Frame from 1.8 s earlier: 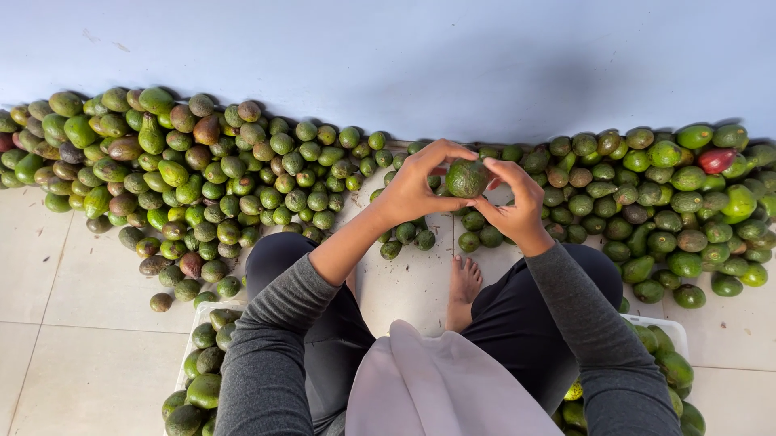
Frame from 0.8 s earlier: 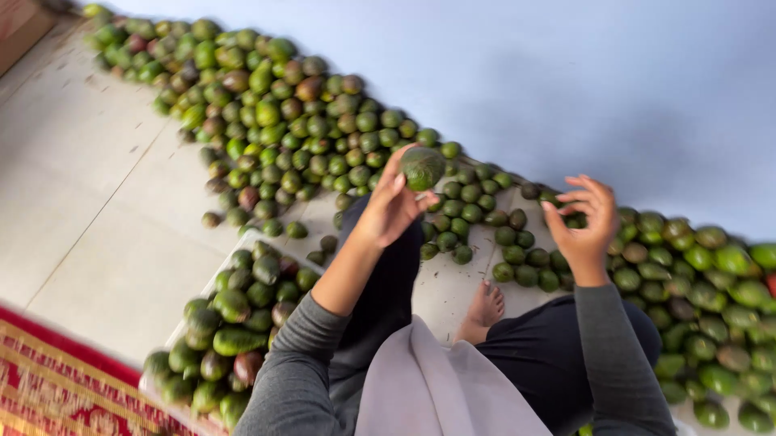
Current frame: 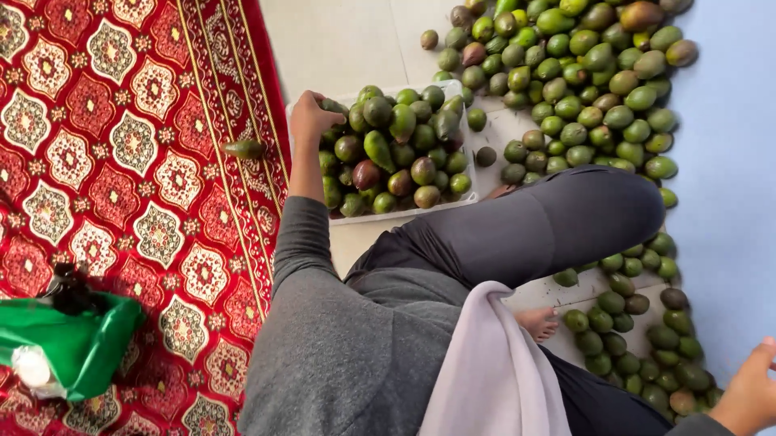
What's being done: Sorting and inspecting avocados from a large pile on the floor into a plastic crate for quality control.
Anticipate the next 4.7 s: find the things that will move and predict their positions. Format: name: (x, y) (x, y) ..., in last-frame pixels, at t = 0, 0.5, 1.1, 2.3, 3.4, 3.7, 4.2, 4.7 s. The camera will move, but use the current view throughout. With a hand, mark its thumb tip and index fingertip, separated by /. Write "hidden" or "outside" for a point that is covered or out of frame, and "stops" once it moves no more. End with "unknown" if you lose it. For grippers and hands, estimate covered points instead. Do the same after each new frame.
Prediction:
yellow-brown blemished avocado: hidden hidden hidden (651, 221) outside outside outside outside
left hand: (344, 121)/(323, 104) (320, 118)/(310, 115) outside (650, 235)/(652, 222) outside outside outside outside

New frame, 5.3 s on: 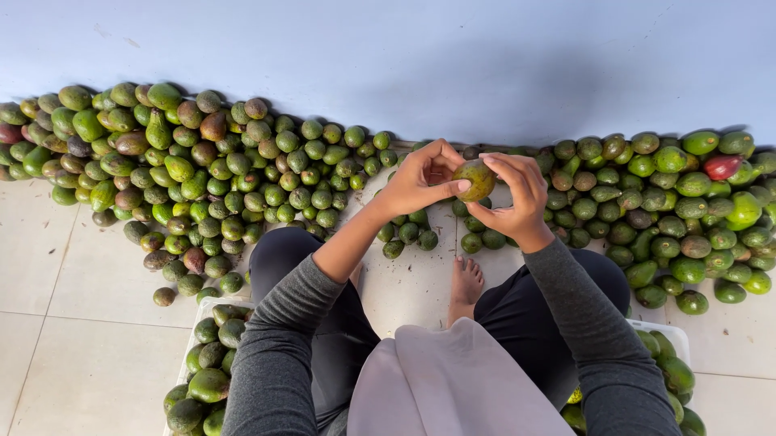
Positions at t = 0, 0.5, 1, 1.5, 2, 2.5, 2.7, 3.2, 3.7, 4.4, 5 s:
yellow-brown blemished avocado: (474, 180) (467, 180) (475, 176) (467, 172) (489, 176) (472, 169) (472, 170) (478, 176) (478, 169) (471, 169) (471, 168)
left hand: (469, 186)/(468, 162) (471, 203)/(472, 160) (463, 192)/(471, 155) (470, 195)/(463, 154) (469, 181)/(478, 160) (475, 192)/(471, 144) (472, 181)/(470, 148) (477, 199)/(482, 151) (471, 184)/(475, 146) (471, 186)/(474, 144) (473, 191)/(475, 143)
right hand: (463, 194)/(485, 157) (473, 202)/(482, 156) (465, 195)/(483, 155) (469, 198)/(486, 147) (478, 197)/(501, 155) (479, 192)/(495, 153) (469, 187)/(488, 160) (479, 196)/(498, 160) (474, 186)/(487, 165) stops

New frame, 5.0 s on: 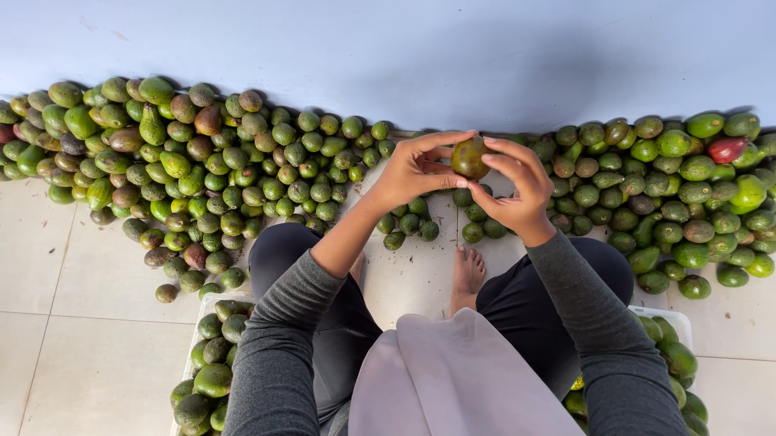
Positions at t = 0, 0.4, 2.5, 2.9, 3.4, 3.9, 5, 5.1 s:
yellow-brown blemished avocado: (472, 159) (478, 162) (256, 375) (268, 370) (273, 377) (278, 385) hidden hidden
green avocado with brown scar: hidden hidden hidden hidden hidden hidden (333, 122) (355, 112)
left hand: (473, 183)/(475, 133) (472, 179)/(473, 135) (273, 380)/(247, 381) (286, 359)/(240, 368) (262, 262)/(250, 261) (315, 210)/(299, 196) (337, 111)/(324, 132) (349, 99)/(353, 114)
right hand: (470, 179)/(485, 155) (474, 178)/(495, 148) (496, 165)/(476, 150) (477, 161)/(477, 150) (483, 168)/(482, 158) (466, 178)/(466, 166) (443, 187)/(437, 170) (443, 188)/(438, 170)

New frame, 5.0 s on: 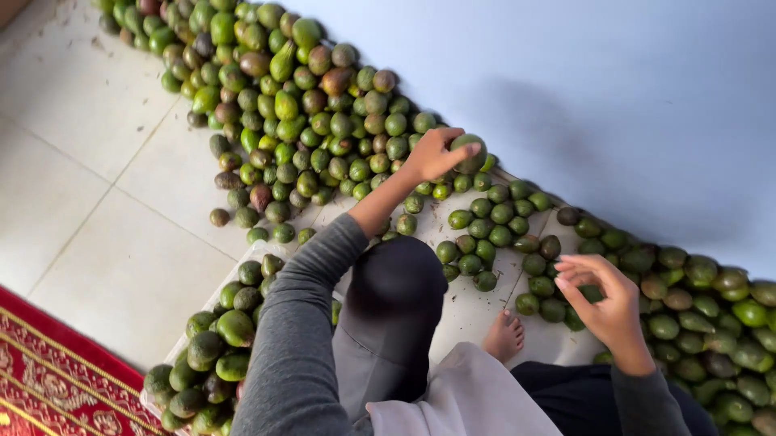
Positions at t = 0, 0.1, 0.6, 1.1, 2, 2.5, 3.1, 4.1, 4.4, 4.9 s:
green avocado with brown scar: (467, 153) (498, 156) (617, 270) (609, 294) (614, 290) (622, 287) (622, 290) (615, 287) stops
left hand: (479, 145)/(451, 157) (502, 143)/(492, 155) (615, 298)/(638, 243) (603, 325)/(637, 277) (603, 316)/(651, 290) (609, 317)/(646, 265) (614, 312)/(647, 266) (607, 319)/(651, 276) (604, 302)/(621, 257) (602, 306)/(630, 257)
right hand: (559, 280)/(561, 260) (562, 283)/(566, 263) (614, 296)/(636, 256) (589, 311)/(614, 268) (604, 301)/(633, 263) (603, 305)/(646, 274) (599, 309)/(651, 281) (614, 303)/(646, 274) (599, 305)/(650, 272) (609, 309)/(653, 272)

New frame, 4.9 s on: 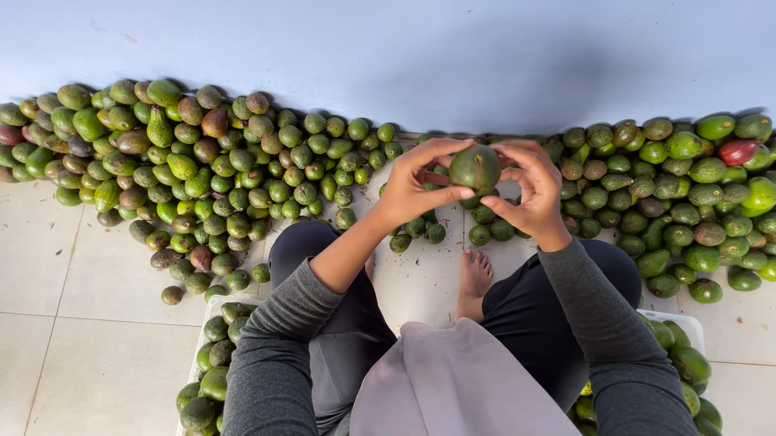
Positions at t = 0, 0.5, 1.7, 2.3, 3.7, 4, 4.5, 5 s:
green avocado with brown scar: (474, 170) (479, 174) (476, 177) (330, 211) (238, 393) (249, 397) stops
round green avocado: hidden hidden hidden (370, 249) (370, 249) (370, 249) (370, 249) (396, 225)
left hand: (471, 193)/(469, 143) (474, 188)/(474, 146) (476, 204)/(479, 147) (366, 218)/(314, 186) (260, 393)/(223, 391) (227, 382)/(197, 385) (295, 195)/(279, 179) (402, 217)/(391, 213)
right hand: (484, 194)/(498, 147) (472, 200)/(496, 150) (501, 197)/(511, 157) (489, 178)/(486, 150) unknown

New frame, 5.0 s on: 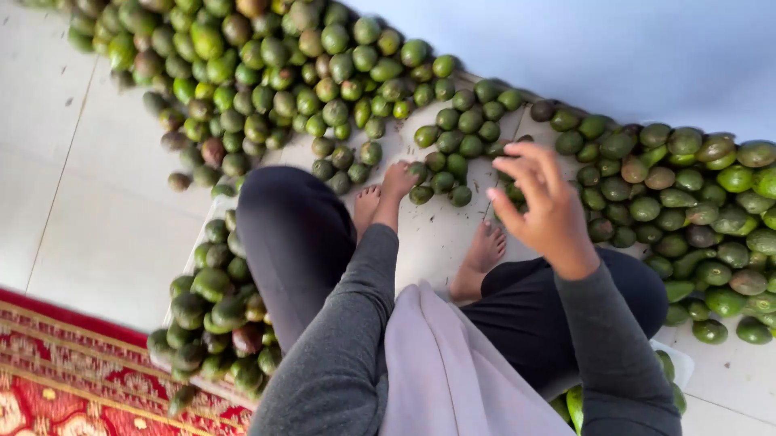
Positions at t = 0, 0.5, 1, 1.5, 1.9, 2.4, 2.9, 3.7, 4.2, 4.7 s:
round green avocado: (416, 173) (419, 166) (458, 110) (567, 90) (541, 144) (547, 153) (549, 149) (561, 142) (549, 141) (548, 145)
left hand: (424, 168)/(415, 159) (428, 175)/(414, 157) (472, 123)/(450, 90) (557, 125)/(585, 44) (536, 172)/(554, 107) (527, 174)/(575, 143) (535, 188)/(580, 121) (542, 180)/(574, 114) (541, 173)/(562, 104) (544, 180)/(569, 116)
right hand: (497, 186)/(501, 161) (521, 190)/(522, 167) (526, 186)/(528, 166) (551, 158)/(581, 126) (533, 170)/(586, 122) (533, 182)/(574, 127) (553, 170)/(582, 134) (563, 165)/(589, 120) (535, 174)/(586, 129) (546, 170)/(579, 127)

